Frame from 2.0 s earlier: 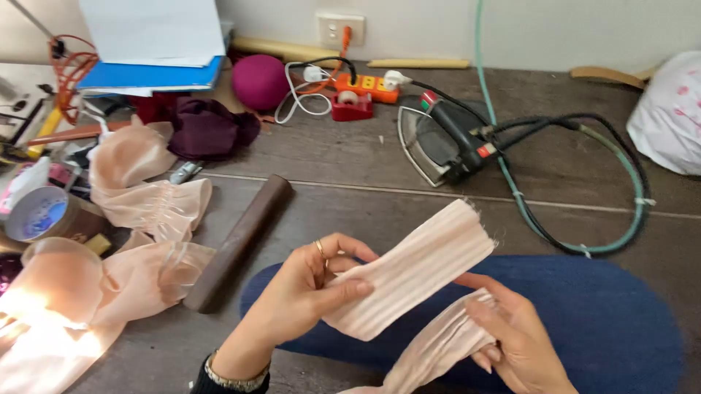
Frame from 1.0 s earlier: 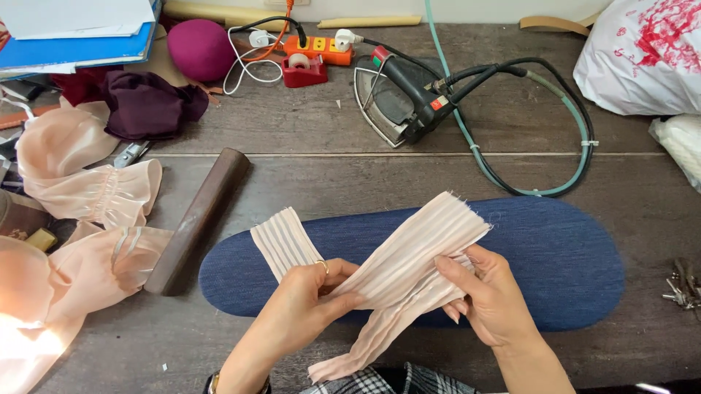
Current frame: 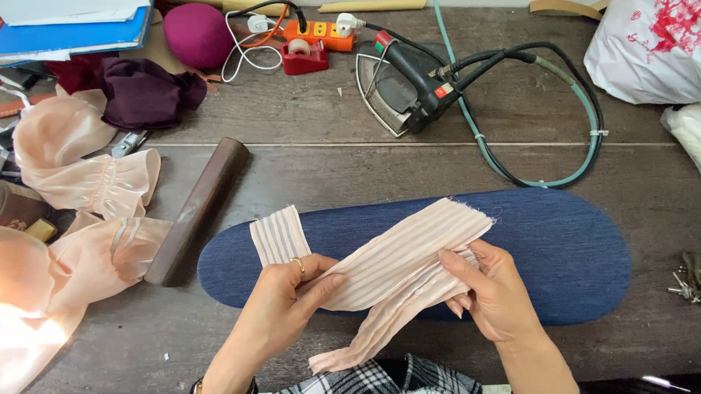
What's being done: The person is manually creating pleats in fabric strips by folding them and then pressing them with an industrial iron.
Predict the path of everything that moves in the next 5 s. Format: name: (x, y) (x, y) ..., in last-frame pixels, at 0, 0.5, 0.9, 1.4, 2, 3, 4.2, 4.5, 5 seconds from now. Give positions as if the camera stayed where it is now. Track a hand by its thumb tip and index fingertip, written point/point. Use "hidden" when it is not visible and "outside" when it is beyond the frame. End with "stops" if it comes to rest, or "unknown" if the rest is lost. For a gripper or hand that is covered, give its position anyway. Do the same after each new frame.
flat pressed pink pleated fabric strip: (356, 282) (276, 221) (319, 246) (313, 259) (286, 251) (286, 243) stops
wrinkled pink pleated fabric strip: (386, 318) (381, 317) (390, 347) (381, 349) (381, 337) (402, 312) (400, 318) (400, 322) (406, 307)
left hand: (341, 278)/(347, 283) (248, 223)/(271, 191) (319, 289)/(342, 256) (237, 274)/(201, 232) (179, 274)/(166, 270) (423, 285)/(422, 289) (425, 290)/(418, 277) (426, 286)/(415, 287) (453, 323)/(431, 281)
right hand: (442, 257)/(436, 260) (444, 252)/(427, 248) (420, 290)/(401, 276) (405, 287)/(393, 242) (424, 271)/(407, 248) (485, 270)/(471, 228) (437, 289)/(435, 291) (437, 288)/(434, 290) (432, 283)/(441, 293)

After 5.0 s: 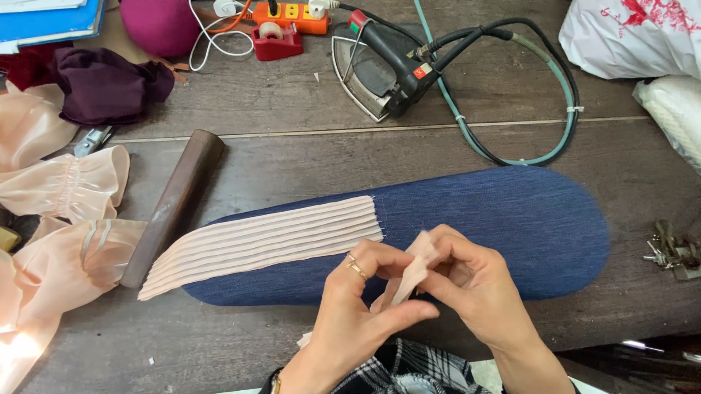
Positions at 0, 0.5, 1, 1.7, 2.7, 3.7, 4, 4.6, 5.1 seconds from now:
wrinkled pink pleated fabric strip: (389, 298) (388, 318) (377, 319) (369, 320) (365, 350) (355, 355) (354, 349) (359, 342) (361, 340)
left hand: (437, 311)/(413, 270) (394, 266)/(392, 268) (401, 267)/(392, 269) (394, 262)/(389, 264) (409, 298)/(395, 304) (400, 289)/(389, 299) (384, 274)/(366, 278) (369, 269)/(356, 268) (370, 277)/(352, 274)
right hand: (414, 271)/(424, 281) (413, 273)/(411, 270) (410, 273)/(414, 276) (409, 277)/(412, 250) (418, 285)/(416, 290) (425, 273)/(424, 287) (428, 273)/(427, 288) (435, 267)/(434, 283) (442, 260)/(441, 276)

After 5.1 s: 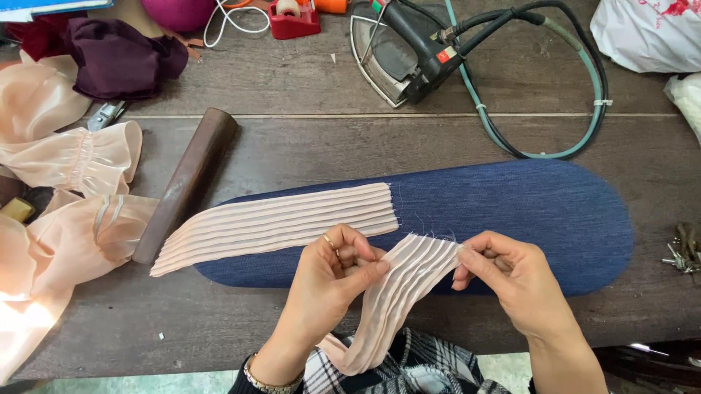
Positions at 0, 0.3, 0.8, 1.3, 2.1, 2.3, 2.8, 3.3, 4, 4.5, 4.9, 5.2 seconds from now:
wrinkled pink pleated fabric strip: (375, 328) (374, 315) (376, 310) (386, 313) (378, 313) (373, 310) (373, 296) (370, 311) (368, 306) (407, 269) (392, 256) (389, 265)
left hand: (387, 265)/(368, 261) (388, 266)/(368, 264) (384, 269)/(392, 270) (383, 295)/(397, 274) (374, 303)/(395, 267) (367, 296)/(393, 258) (416, 287)/(401, 276) (408, 289)/(405, 279) (387, 260)/(385, 273) (405, 257)/(393, 254) (389, 259)/(396, 271) (379, 271)/(385, 274)
right hand: (461, 252)/(458, 268) (463, 251)/(458, 267) (459, 246)/(455, 262) (457, 250)/(453, 267) (455, 246)/(454, 263) (456, 245)/(457, 264) (452, 244)/(451, 264) (450, 248)/(450, 266) (466, 242)/(461, 258) (443, 295)/(406, 243) (444, 286)/(419, 296) (420, 283)/(426, 288)

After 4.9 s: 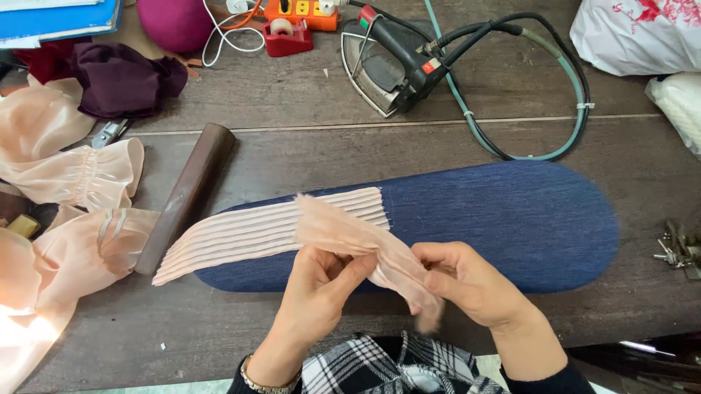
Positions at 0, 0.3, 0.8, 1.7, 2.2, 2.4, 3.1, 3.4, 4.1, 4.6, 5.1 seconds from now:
flat pressed pink pleated fabric strip: (272, 229) (272, 229) (272, 229) (272, 229) (256, 219) (175, 166) (169, 171) stops
wrinkled pink pleated fabric strip: (378, 252) (377, 262) (386, 276) (380, 256) (375, 252) (368, 249) (364, 245) (347, 249) (370, 248) (402, 257) (386, 248)
left hand: (375, 255)/(382, 266) (368, 268)/(374, 271) (380, 281)/(384, 266) (320, 263)/(310, 240) (221, 206)/(212, 209) (185, 178)/(159, 151) (365, 235)/(362, 236) (429, 242)/(424, 225) (496, 206)/(491, 230) (509, 245)/(499, 233) (484, 204)/(479, 201)
right hand: (426, 276)/(406, 289) (406, 277)/(412, 282) (393, 277)/(402, 278) (456, 252)/(455, 259) (451, 253)/(444, 253) (447, 253)/(441, 252) (482, 249)/(478, 248) (480, 254)/(475, 245) (504, 245)/(498, 240) (507, 239)/(499, 231) (509, 246)/(502, 233)

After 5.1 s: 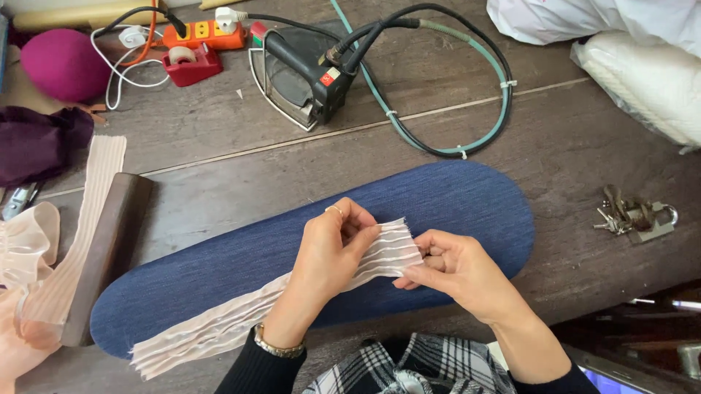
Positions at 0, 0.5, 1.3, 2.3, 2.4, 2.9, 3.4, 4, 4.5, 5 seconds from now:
wrinkled pink pleated fabric strip: (274, 300) (282, 291) (296, 286) (309, 293) (308, 294) (309, 299) (305, 268) (292, 284) (316, 267) (315, 264)
left hand: (377, 231)/(372, 228) (373, 228)/(383, 231) (391, 223)/(400, 224) (406, 256)/(413, 222) (405, 257)/(412, 223) (290, 310)/(267, 292) (256, 268)/(245, 271) (398, 235)/(392, 225) (405, 235)/(394, 220) (386, 228)/(371, 240)
right hand: (403, 274)/(399, 258) (414, 272)/(405, 253) (432, 253)/(434, 239) (437, 254)/(421, 227) (437, 255)/(419, 226) (438, 256)/(418, 230) (436, 258)/(418, 229) (433, 258)/(419, 235) stops

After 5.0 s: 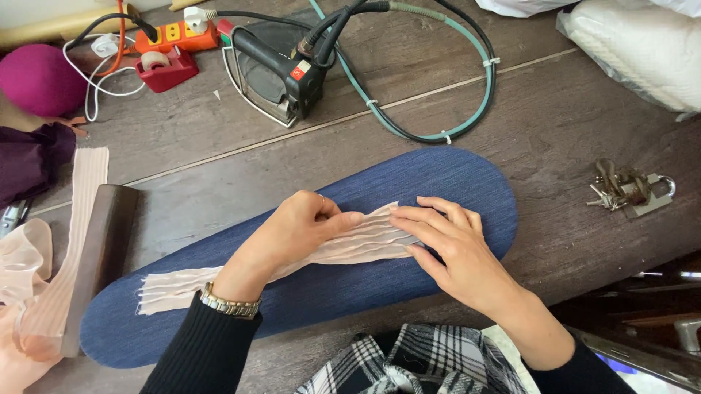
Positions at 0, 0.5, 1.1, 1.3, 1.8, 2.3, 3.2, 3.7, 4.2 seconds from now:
wrinkled pink pleated fabric strip: (287, 263) (287, 262) (294, 259) (293, 261) (299, 260) (299, 259) (320, 255) (329, 246) (278, 288)
left hand: (357, 221)/(345, 234) (352, 226)/(351, 229) (340, 221)/(336, 227) (356, 244)/(342, 243) (341, 247)/(329, 243) (343, 257)/(328, 245) (325, 242)/(328, 230) (329, 241)/(328, 238) (378, 279)/(380, 268)

